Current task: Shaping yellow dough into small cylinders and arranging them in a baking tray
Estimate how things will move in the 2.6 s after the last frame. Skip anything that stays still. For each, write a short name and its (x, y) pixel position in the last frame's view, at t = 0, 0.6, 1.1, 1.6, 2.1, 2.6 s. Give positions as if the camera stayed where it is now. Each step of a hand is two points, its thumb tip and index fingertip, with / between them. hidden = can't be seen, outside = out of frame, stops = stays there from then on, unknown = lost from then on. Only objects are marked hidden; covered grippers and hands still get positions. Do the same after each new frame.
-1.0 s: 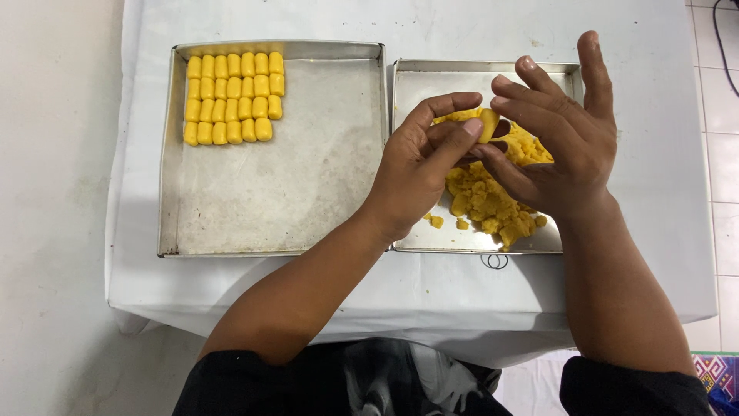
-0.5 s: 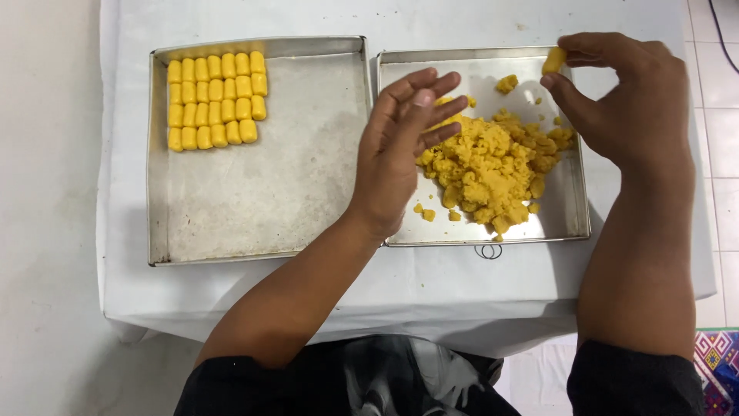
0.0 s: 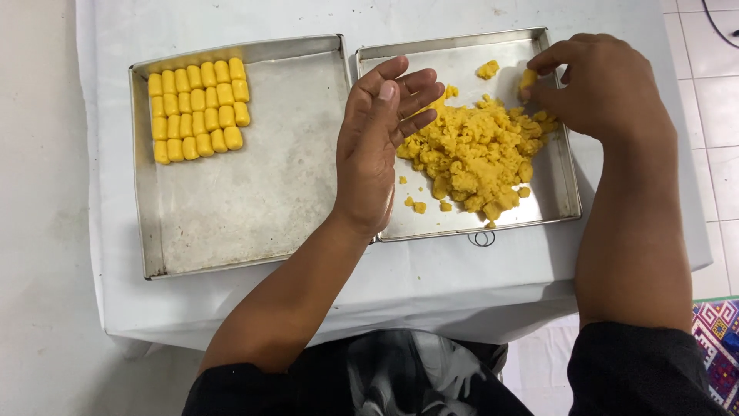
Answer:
small yellow dough cylinder: (528, 81) (514, 80) (511, 80) (515, 75) (514, 60) (491, 79)
left hand: (386, 91)/(407, 64) (388, 94)/(408, 65) (391, 93)/(410, 65) (386, 92)/(409, 68) (389, 93)/(415, 70) (440, 120)/(454, 98)
right hand: (533, 92)/(542, 68) (520, 83)/(532, 56) (516, 81)/(535, 52) (503, 80)/(534, 65) (527, 62)/(520, 51) (510, 67)/(480, 63)

